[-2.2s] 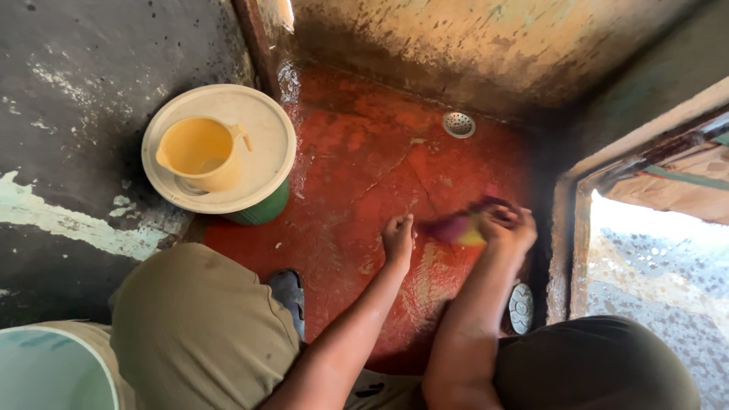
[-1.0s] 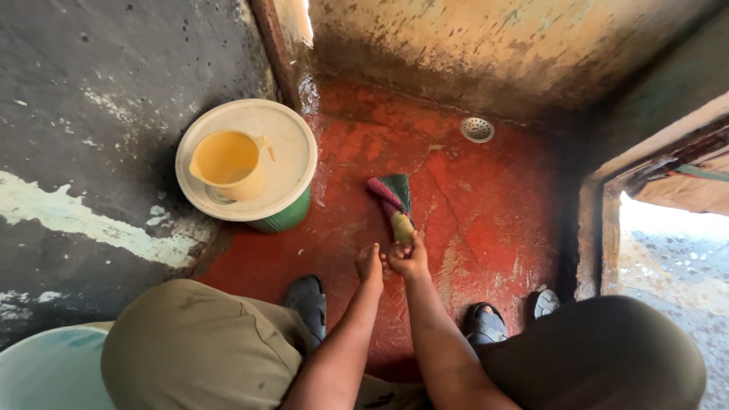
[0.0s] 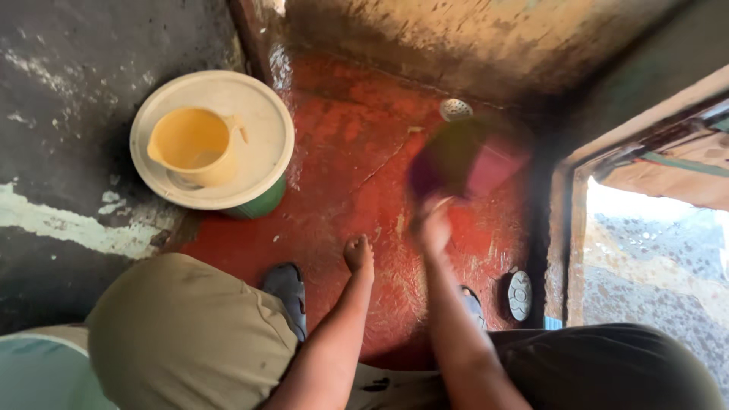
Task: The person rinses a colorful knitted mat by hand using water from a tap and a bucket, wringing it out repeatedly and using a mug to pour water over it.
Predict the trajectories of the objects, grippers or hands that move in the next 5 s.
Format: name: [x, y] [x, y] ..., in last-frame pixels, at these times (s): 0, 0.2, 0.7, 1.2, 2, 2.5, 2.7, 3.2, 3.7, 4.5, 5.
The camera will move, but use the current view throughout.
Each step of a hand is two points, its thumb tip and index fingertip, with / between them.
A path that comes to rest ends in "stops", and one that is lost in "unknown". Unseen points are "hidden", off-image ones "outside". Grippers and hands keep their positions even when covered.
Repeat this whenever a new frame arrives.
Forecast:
round multicolored knitted mat: [465, 159] [390, 199] [404, 199] [652, 183] [397, 194] [418, 185] [432, 188] [405, 217] [403, 217] [419, 216] [401, 262]
left hand: [364, 232]/[366, 239] [360, 238]/[360, 244] [353, 245]/[355, 254] [350, 244]/[353, 252] [362, 241]/[362, 243] [368, 237]/[369, 243] [358, 223]/[387, 229] [348, 236]/[349, 244] [375, 235]/[361, 233] [410, 213]/[413, 217] [433, 222]/[433, 225]
right hand: [410, 233]/[430, 203] [379, 250]/[399, 232] [441, 217]/[445, 220] [541, 181]/[612, 178] [386, 233]/[394, 233] [436, 189]/[431, 174] [487, 201]/[466, 174] [466, 196]/[465, 192] [398, 266]/[394, 267] [428, 213]/[437, 176] [432, 232]/[416, 209]

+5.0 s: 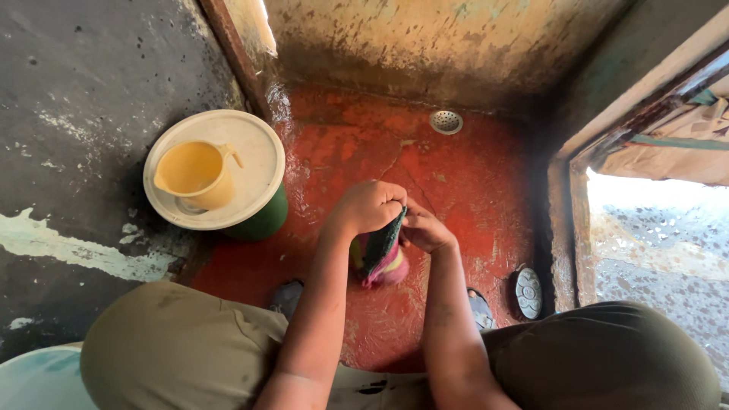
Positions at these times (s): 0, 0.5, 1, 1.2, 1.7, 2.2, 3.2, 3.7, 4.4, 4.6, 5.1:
round multicolored knitted mat: [382, 251] [377, 257] [388, 215] [400, 201] [406, 181] [406, 186] [389, 190] stops
yellow plastic mug: [195, 174] [195, 174] [195, 174] [195, 174] [195, 174] [195, 174] [195, 174] [209, 164] outside outside [172, 384]
left hand: [396, 207]/[397, 210] [386, 199]/[391, 202] [366, 177]/[372, 181] [346, 176]/[352, 182] [357, 152]/[366, 147] [380, 214]/[372, 228] [273, 60]/[251, 56] [207, 204]/[198, 185] outside outside [181, 390]/[165, 381]
right hand: [404, 219]/[390, 202] [391, 221]/[377, 229] [422, 212]/[422, 214] [454, 201]/[451, 200] [475, 154]/[478, 147] [463, 216]/[452, 226] [357, 145]/[348, 154] [357, 147]/[350, 155] [339, 144]/[334, 147] [338, 147]/[331, 159] [357, 155]/[347, 166]

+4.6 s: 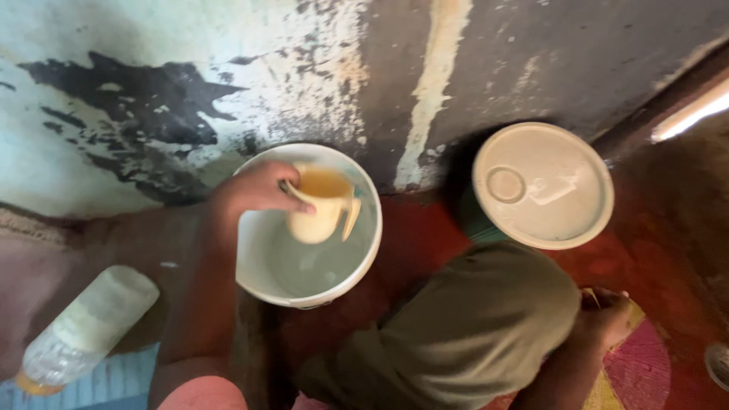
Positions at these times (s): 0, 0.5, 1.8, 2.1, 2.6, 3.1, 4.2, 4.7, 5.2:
yellow plastic mug: [319, 203] [327, 243] [355, 160] [570, 151] outside outside outside [712, 406] [722, 409]
left hand: [307, 213]/[296, 191] [332, 256]/[329, 238] [355, 192]/[335, 166] [577, 200]/[562, 152] outside outside outside outside outside
right hand: [632, 292]/[612, 289] [635, 315]/[611, 307] [650, 334]/[634, 331] outside outside outside outside outside [720, 365]/[697, 352]

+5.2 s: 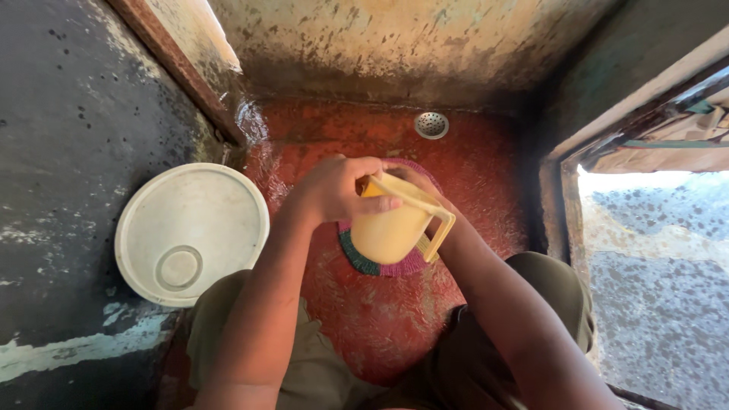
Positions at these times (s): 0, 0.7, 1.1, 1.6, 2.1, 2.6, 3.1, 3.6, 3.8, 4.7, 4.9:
yellow plastic mug: [394, 219] [390, 163] [464, 199] [453, 204] [498, 222] [481, 238] [502, 213] [457, 157] [425, 155] [414, 223] [405, 188]
left hand: [394, 208]/[380, 187] [379, 187]/[366, 152] [393, 185]/[400, 182] [393, 180]/[395, 177] [371, 183]/[374, 187] [414, 216]/[419, 217] [406, 207]/[395, 215] [441, 202]/[412, 123] [435, 188]/[388, 106] [399, 253]/[417, 184] [404, 215]/[400, 134]
right hand: [383, 168]/[371, 174] [401, 196]/[412, 170] [463, 222]/[462, 196] [452, 235]/[450, 199] [505, 237]/[506, 207] [489, 251]/[479, 220] [506, 226]/[508, 202] [456, 170]/[475, 153] [450, 168]/[453, 156] [418, 196]/[401, 181] [425, 168]/[403, 151]

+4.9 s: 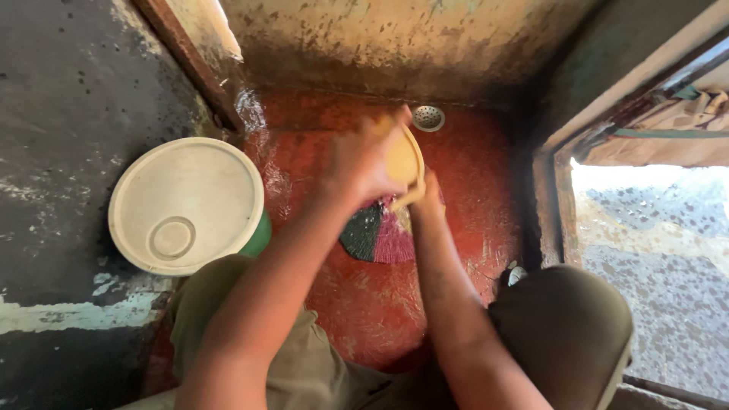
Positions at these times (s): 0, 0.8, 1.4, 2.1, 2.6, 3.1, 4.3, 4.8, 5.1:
round multicolored knitted mat: [382, 225] [391, 206] [388, 194] [419, 182] [429, 196] [434, 158] [400, 154] [413, 141] [406, 142]
yellow plastic mug: [398, 159] [148, 198] [143, 209] stops
left hand: [399, 192]/[394, 114] [156, 217]/[139, 204] [166, 177]/[133, 140] [356, 170]/[348, 138] [396, 187]/[390, 143] [424, 180]/[402, 79] [367, 113]/[379, 112] [399, 112]/[423, 109] [382, 117]/[401, 118]
right hand: [419, 154]/[399, 137] [420, 244]/[414, 242] [406, 207]/[402, 207] [432, 109]/[431, 111] [453, 114]/[453, 118] [460, 110]/[457, 107] [421, 204]/[448, 105] [420, 163]/[405, 144] [483, 109]/[425, 107]

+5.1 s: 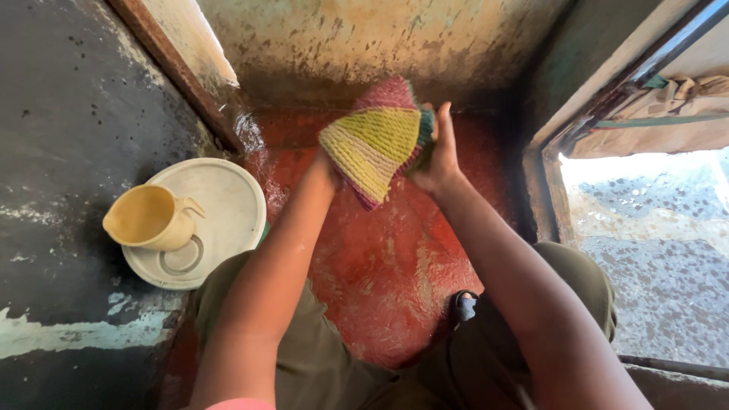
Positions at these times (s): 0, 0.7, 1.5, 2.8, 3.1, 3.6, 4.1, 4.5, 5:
round multicolored knitted mat: [377, 139] [385, 149] [377, 126] [386, 150] [379, 158] [375, 158] [362, 146] [375, 146] [387, 159]
left hand: [361, 123]/[378, 122] [360, 148]/[371, 147] [334, 109]/[341, 102] [378, 108]/[376, 90] [369, 112]/[370, 107] [353, 99]/[352, 111] [321, 94]/[321, 101] [328, 93]/[330, 106] [368, 112]/[366, 116]
right hand: [446, 105]/[397, 109] [415, 114]/[400, 117] [423, 106]/[431, 71] [388, 123]/[382, 115] [373, 133]/[367, 120] [367, 133]/[360, 118] [421, 115]/[405, 130] [423, 107]/[380, 110] [382, 117]/[368, 103]

